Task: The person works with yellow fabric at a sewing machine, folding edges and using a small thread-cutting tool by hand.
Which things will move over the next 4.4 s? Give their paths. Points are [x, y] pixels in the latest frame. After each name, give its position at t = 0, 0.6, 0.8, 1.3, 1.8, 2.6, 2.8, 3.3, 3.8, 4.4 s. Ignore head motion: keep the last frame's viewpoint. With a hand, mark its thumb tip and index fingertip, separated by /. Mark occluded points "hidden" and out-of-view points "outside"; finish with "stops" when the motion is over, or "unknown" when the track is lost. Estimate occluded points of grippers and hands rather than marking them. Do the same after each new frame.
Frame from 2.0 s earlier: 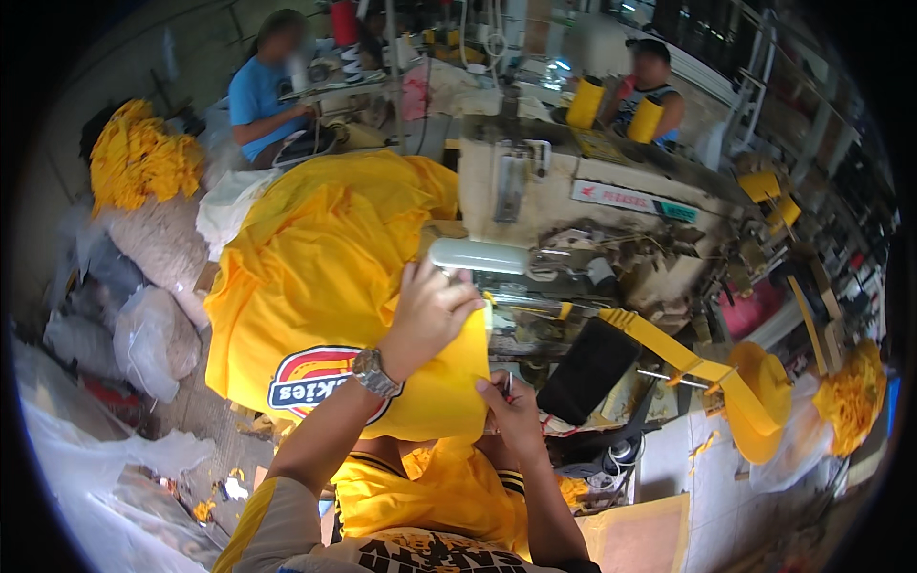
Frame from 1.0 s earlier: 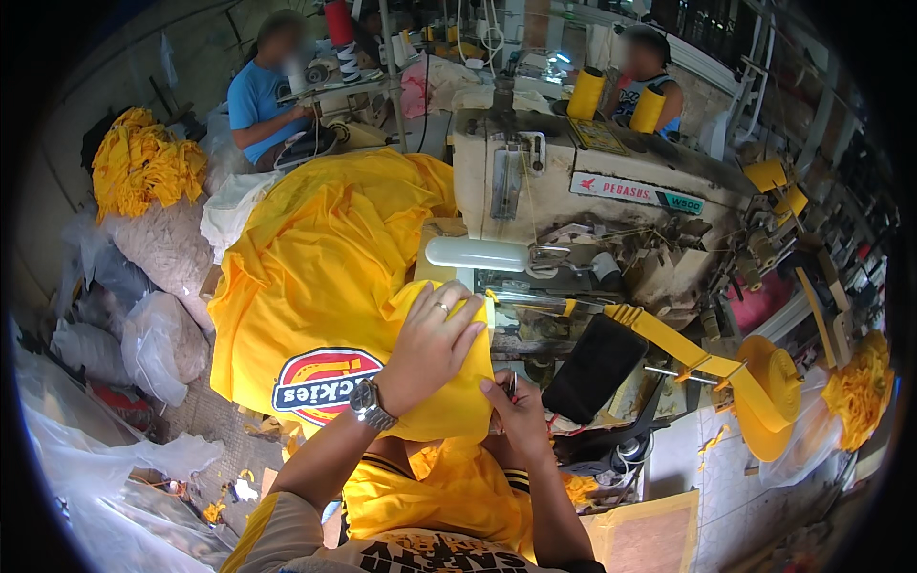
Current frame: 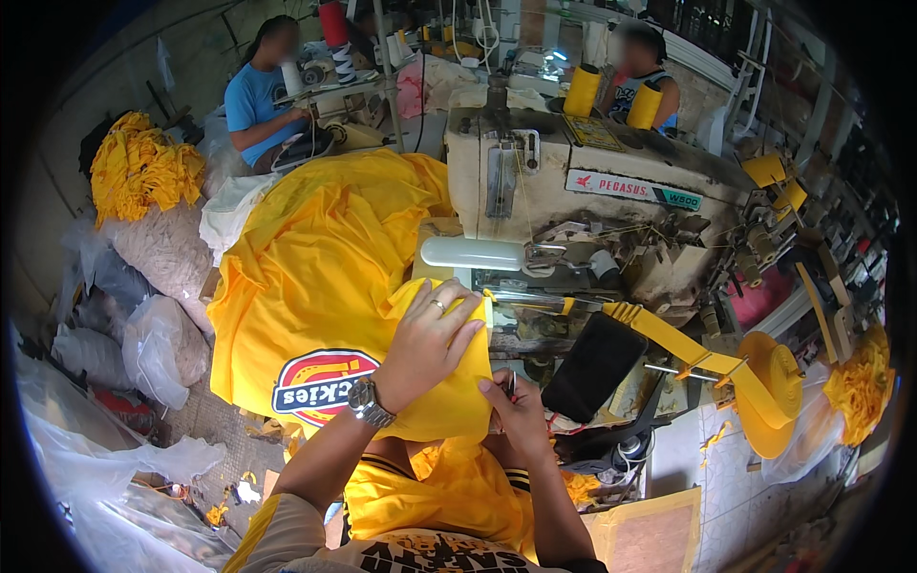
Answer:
yellow sleeveless shirt with Dickies logo: [381, 361] [389, 380] [391, 381] [413, 378] [407, 379] [438, 388] [444, 388] [440, 389] [425, 379] [401, 353]
small metal thread snips: [512, 388] [515, 389] [521, 390] [522, 369] [524, 367] [528, 363] [528, 364] [530, 364] [528, 365] [531, 349]
left hand: [476, 324]/[478, 298] [474, 321]/[473, 302] [476, 316]/[476, 301] [450, 286]/[460, 272] [361, 424]/[363, 413] [337, 261]/[342, 250] [374, 309]/[360, 289] [433, 410]/[431, 400] [385, 429]/[377, 423] [308, 369]/[309, 340]
right hand: [484, 381]/[483, 392] [484, 382]/[485, 395] [492, 381]/[489, 392] [492, 365]/[489, 378] [491, 362]/[494, 373] [491, 356]/[492, 357] [488, 356]/[493, 360] [488, 358]/[494, 362] [489, 357]/[496, 364] [490, 352]/[492, 351]

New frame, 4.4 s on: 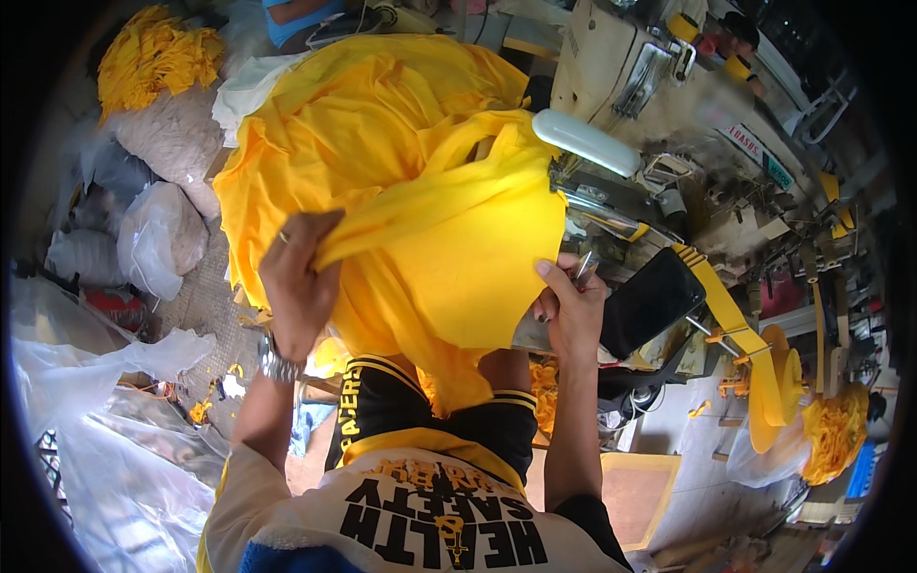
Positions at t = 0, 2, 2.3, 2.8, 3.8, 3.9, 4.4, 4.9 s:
yellow sleeveless shirt with Dickies logo: [444, 244] [431, 206] [425, 205] [433, 227] [421, 227] [427, 231] [416, 253] [501, 282]
small metal thread snips: [585, 268] [571, 262] [556, 262] [543, 298] hidden hidden hidden hidden
left hand: [327, 253]/[335, 217] [503, 227]/[537, 220] [517, 202]/[534, 200] [494, 170]/[512, 152] [513, 334]/[533, 308] [506, 298]/[525, 273] [454, 121]/[445, 112] [433, 96]/[416, 75]
right hand: [541, 261]/[542, 261] [547, 236]/[559, 212] [542, 246]/[555, 212] [521, 290]/[540, 265] [545, 232]/[561, 233] [546, 265]/[558, 258] [518, 354]/[521, 357] [753, 426]/[760, 420]

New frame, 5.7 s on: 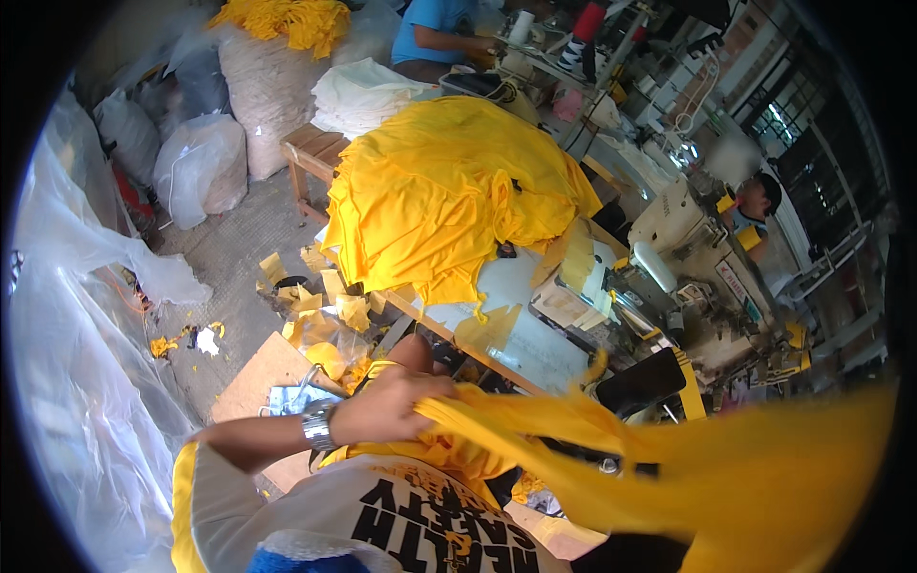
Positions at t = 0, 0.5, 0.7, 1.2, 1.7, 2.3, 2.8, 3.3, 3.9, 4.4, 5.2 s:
yellow sleeveless shirt with Dickies logo: [702, 466] [425, 266] [437, 273] [447, 275] [462, 312] [490, 308] [504, 316] [530, 314] [521, 303] [518, 292] [560, 254]
small metal thread snips: hidden hidden hidden hidden [579, 364] [577, 367] [590, 383] [598, 367] [597, 356] stops
left hand: [445, 415]/[452, 393] [323, 311]/[319, 288] [459, 209]/[473, 205] [545, 200]/[552, 197] [589, 306]/[591, 297] [592, 282]/[594, 280] [565, 304]/[601, 294] [542, 302]/[572, 283] [476, 225]/[489, 216] [435, 260]/[453, 248] [551, 142]/[560, 132]
right hand: [658, 143]/[640, 131] [471, 356]/[470, 340] [489, 330]/[496, 329] [477, 327]/[486, 327] [555, 356]/[551, 346] [557, 352]/[553, 360] [571, 366]/[563, 374] [579, 355]/[570, 359] [579, 345]/[572, 349] stops

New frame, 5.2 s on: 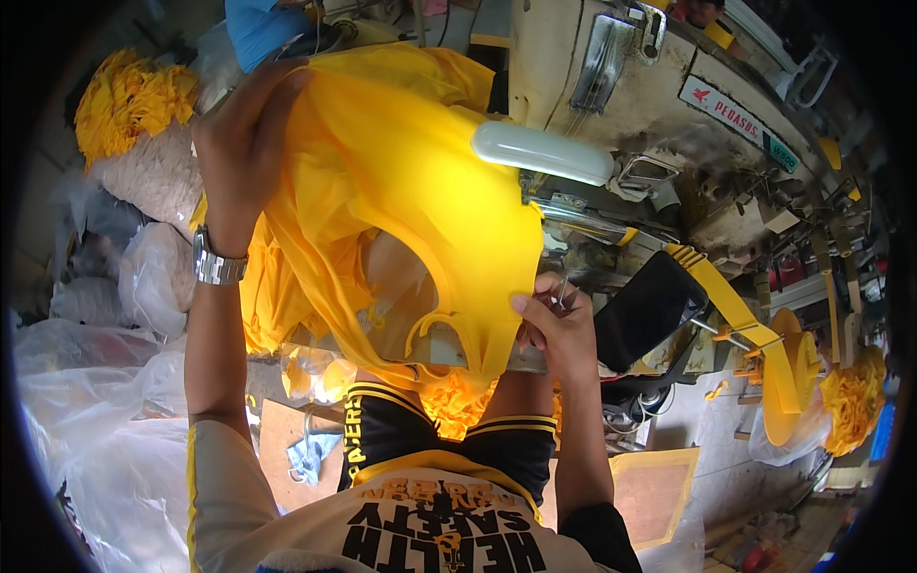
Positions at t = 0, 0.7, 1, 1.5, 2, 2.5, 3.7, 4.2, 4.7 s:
yellow sleeveless shirt with Dickies logo: [408, 208] [413, 210] [422, 227] [422, 219] [426, 213] [425, 256] [413, 270] [403, 233] [386, 223]
small metal thread snips: [559, 294] [567, 281] [565, 253] [569, 293] [565, 288] [570, 289] [575, 292] [566, 283] [556, 275]
left hand: [292, 84]/[296, 63] [474, 298]/[468, 277] [463, 226]/[473, 210] [468, 246]/[527, 240] [455, 348]/[450, 333] [400, 316]/[394, 291] [308, 308]/[303, 266] [432, 233]/[434, 182] [467, 263]/[516, 245]
right hand: [516, 295]/[520, 297] [523, 279]/[521, 282] [519, 262]/[520, 229] [526, 285]/[522, 286] [520, 279]/[521, 288] [522, 279]/[525, 285] [529, 285]/[533, 291] [527, 267]/[532, 261] [524, 263]/[533, 245]

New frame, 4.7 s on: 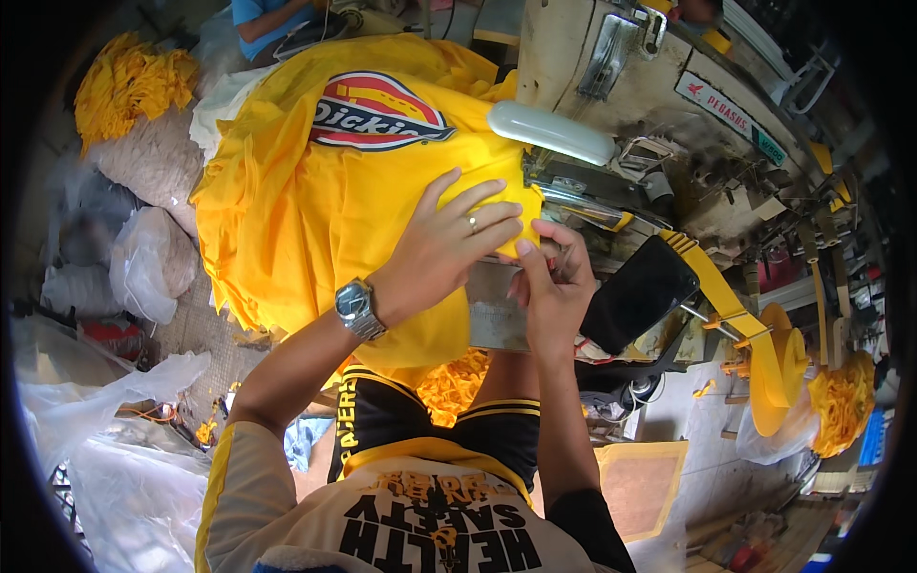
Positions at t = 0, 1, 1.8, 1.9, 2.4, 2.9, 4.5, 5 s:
yellow sleeveless shirt with Dickies logo: [394, 201] [377, 223] [315, 282] [309, 292] [327, 320] [151, 361] hidden [609, 491]
small metal thread snips: [556, 258] [528, 303] [492, 289] [487, 287] [464, 279] hidden hidden hidden
left hand: [471, 243]/[519, 227] [458, 156]/[458, 138] [332, 325]/[318, 307] [213, 307]/[187, 298] [370, 228]/[350, 235] unknown
right hand: [526, 245]/[535, 228] [500, 294]/[518, 277] [523, 234]/[542, 245] [507, 278]/[523, 277] [417, 274]/[433, 231] [419, 223]/[410, 187] unknown

